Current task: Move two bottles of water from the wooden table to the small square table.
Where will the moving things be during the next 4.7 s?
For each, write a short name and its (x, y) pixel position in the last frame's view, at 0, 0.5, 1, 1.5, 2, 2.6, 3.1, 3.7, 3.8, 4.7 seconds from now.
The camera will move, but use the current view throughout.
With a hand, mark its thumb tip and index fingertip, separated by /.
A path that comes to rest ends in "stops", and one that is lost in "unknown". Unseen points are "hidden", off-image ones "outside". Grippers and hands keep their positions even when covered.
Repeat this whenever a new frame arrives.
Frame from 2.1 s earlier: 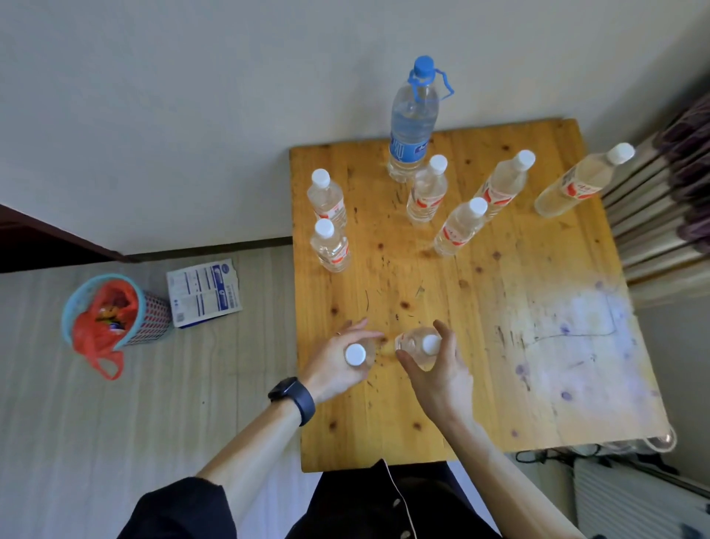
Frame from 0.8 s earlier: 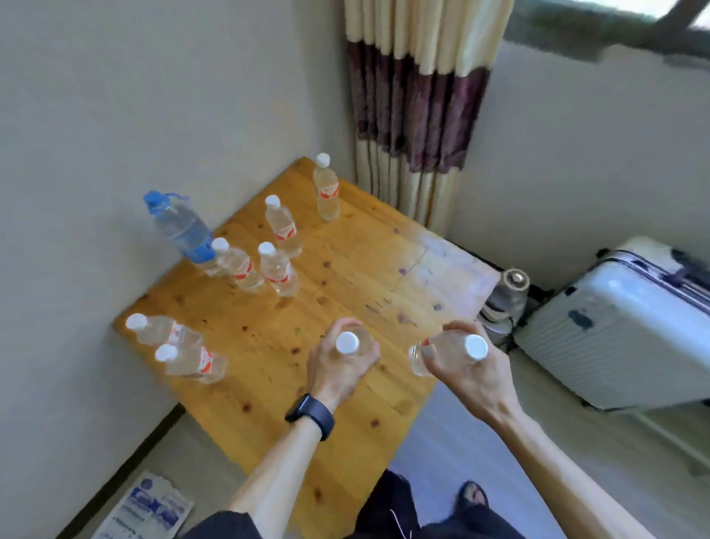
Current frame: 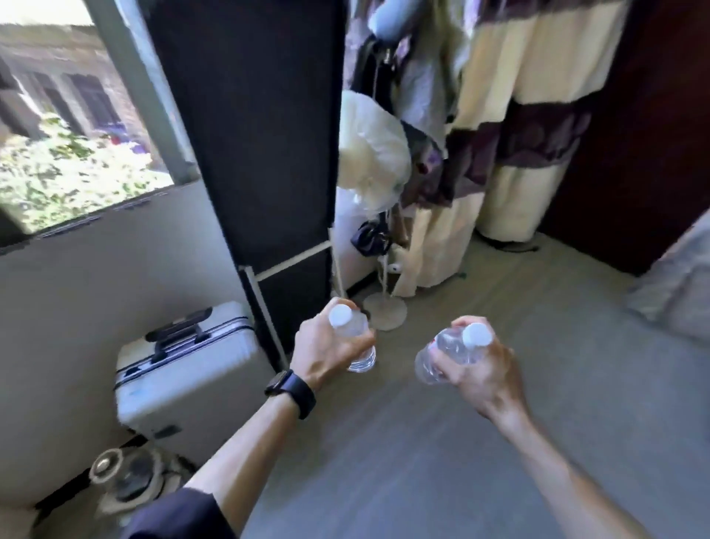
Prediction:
small white-capped water bottle with red label: (352, 337) (568, 251) (705, 239) outside outside outside outside outside outside outside
small white-capped water bottle with red label: (450, 353) (680, 301) outside outside outside outside outside outside outside outside
left hand: (373, 332)/(358, 317) (588, 252)/(569, 242) outside outside outside outside outside outside outside outside
right hand: (429, 352)/(452, 334) (650, 292)/(683, 288) outside outside outside outside outside outside outside outside

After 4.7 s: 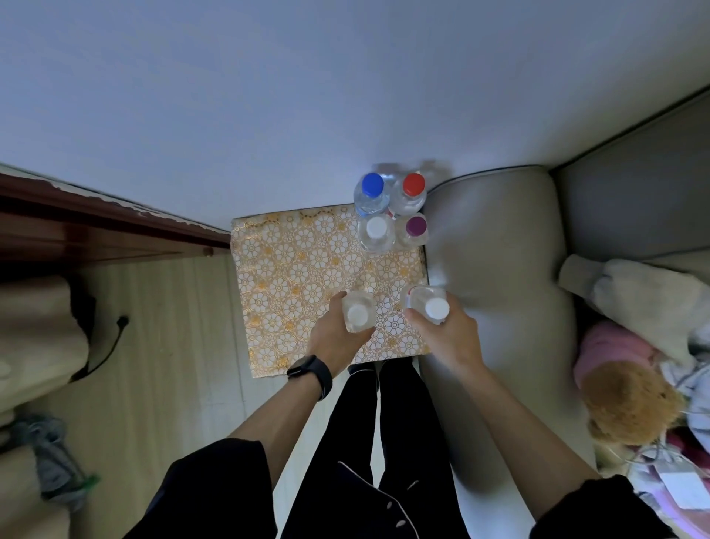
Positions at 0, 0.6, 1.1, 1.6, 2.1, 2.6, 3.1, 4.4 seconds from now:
small white-capped water bottle with red label: (358, 310) (382, 270) (380, 268) (386, 279) (386, 279) (386, 279) hidden hidden
small white-capped water bottle with red label: (426, 303) (420, 263) (420, 263) (423, 271) (423, 271) (423, 271) hidden hidden
left hand: (374, 323)/(345, 293) (399, 280)/(371, 257) (397, 282)/(371, 253) (382, 301)/(355, 247) (325, 190)/(306, 106) outside unknown
right hand: (408, 311)/(427, 294) (403, 268)/(417, 252) (404, 272)/(414, 256) (426, 298)/(443, 254) (544, 243)/(523, 178) unknown

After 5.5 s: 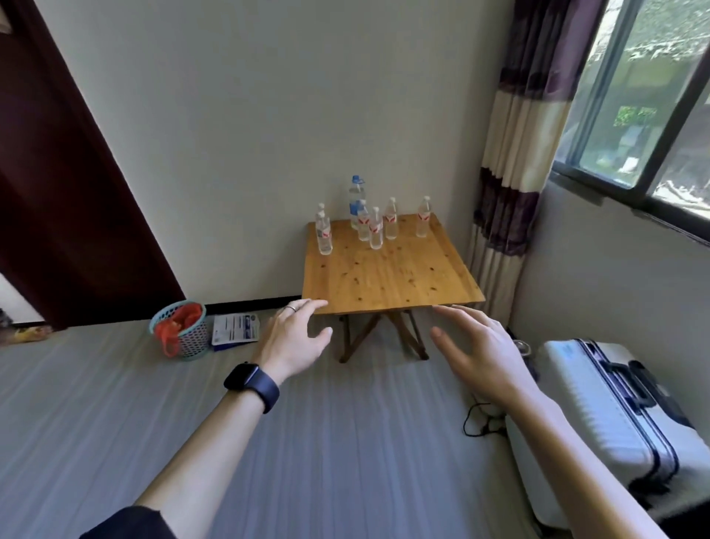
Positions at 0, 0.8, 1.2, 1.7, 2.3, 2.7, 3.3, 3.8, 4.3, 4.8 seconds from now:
small white-capped water bottle with red label: (324, 235) (324, 235) (324, 235) (322, 236) (321, 252) (338, 269) (343, 280) (345, 283) (349, 272) (407, 233)
small white-capped water bottle with red label: (376, 229) (376, 229) (376, 229) (376, 229) (376, 229) (369, 244) (366, 256) (366, 258) (370, 254) (424, 230)
left hand: (329, 330)/(326, 304) (328, 231)/(324, 223) (332, 213)/(329, 208) (334, 203)/(322, 199) (333, 220)/(325, 215) (344, 232)/(340, 229) (346, 243)/(343, 236) (352, 242)/(344, 240) (353, 235)/(348, 231) (402, 204)/(402, 196)
right hand: (435, 331)/(434, 307) (381, 211)/(381, 206) (379, 204)/(381, 201) (370, 199)/(380, 196) (370, 213)/(377, 215) (362, 226)/(369, 228) (359, 239)/(366, 235) (353, 242)/(366, 239) (359, 238)/(369, 234) (411, 211)/(420, 207)

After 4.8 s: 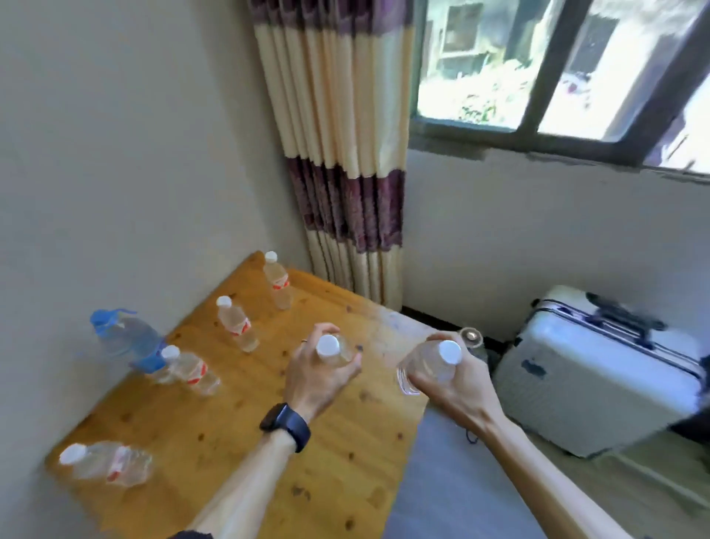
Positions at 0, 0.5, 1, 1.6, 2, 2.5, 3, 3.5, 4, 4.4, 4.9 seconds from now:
small white-capped water bottle with red label: (336, 351) outside outside hidden hidden hidden hidden hidden hidden hidden hidden
small white-capped water bottle with red label: (427, 365) outside hidden hidden hidden hidden hidden hidden hidden hidden hidden
left hand: (362, 358)/(340, 336) outside unknown
right hand: (413, 372)/(426, 351) outside unknown

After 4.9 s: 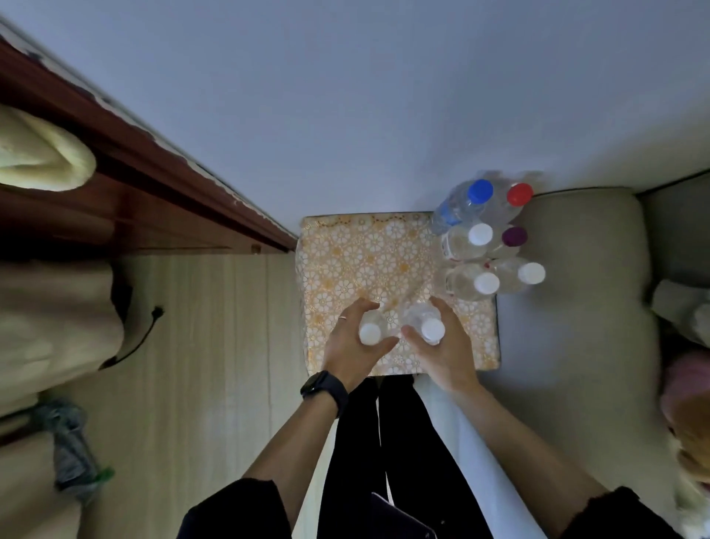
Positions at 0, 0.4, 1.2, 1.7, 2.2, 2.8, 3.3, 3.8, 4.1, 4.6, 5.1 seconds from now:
small white-capped water bottle with red label: (374, 327) (371, 329) (385, 219) (391, 205) (394, 204) (400, 213) (400, 213) (400, 213) hidden hidden hidden
small white-capped water bottle with red label: (423, 322) (422, 325) (418, 223) (423, 206) (425, 204) (440, 212) (440, 212) (440, 212) hidden hidden hidden
left hand: (400, 336)/(378, 304) (384, 343)/(374, 310) (400, 230)/(381, 201) (396, 223)/(383, 191) (400, 221)/(384, 188) (397, 299)/(386, 258) (313, 250)/(289, 186) outside unknown
right hand: (401, 325)/(430, 298) (420, 339)/(430, 313) (421, 225)/(436, 213) (447, 205)/(449, 163) (441, 204)/(450, 164) (493, 319)/(495, 292) (478, 292)/(467, 243) outside unknown

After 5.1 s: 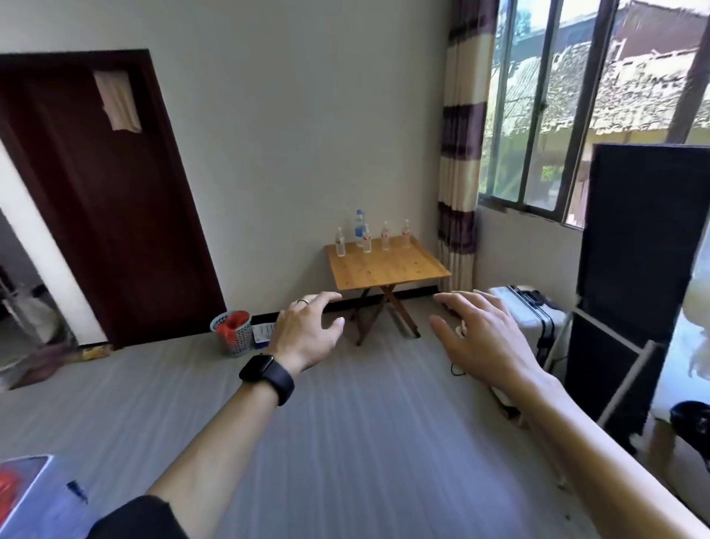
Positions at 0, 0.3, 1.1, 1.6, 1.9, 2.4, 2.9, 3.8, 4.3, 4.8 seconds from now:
small white-capped water bottle with red label: (341, 242) (341, 242) (341, 242) (341, 242) (341, 242) (341, 242) (339, 242) (345, 254) (349, 262) (352, 264)
small white-capped water bottle with red label: (367, 239) (367, 239) (367, 239) (367, 239) (367, 239) (367, 239) (367, 239) (365, 242) (366, 253) (374, 254)
left hand: (342, 319)/(339, 299) (352, 271)/(349, 256) (354, 220)/(353, 214) (345, 215)/(343, 211) (340, 213)/(338, 210) (344, 219)/(341, 218) (344, 225)/(333, 221) (349, 233)/(345, 234) (355, 238)/(346, 241) (357, 244)/(353, 243)
right hand: (434, 320)/(436, 297) (423, 258)/(424, 244) (393, 210)/(395, 204) (380, 202)/(381, 198) (370, 206)/(371, 202) (369, 217)/(371, 216) (359, 220)/(366, 217) (359, 229)/(363, 229) (358, 239)/(363, 241) (367, 241)/(372, 239)

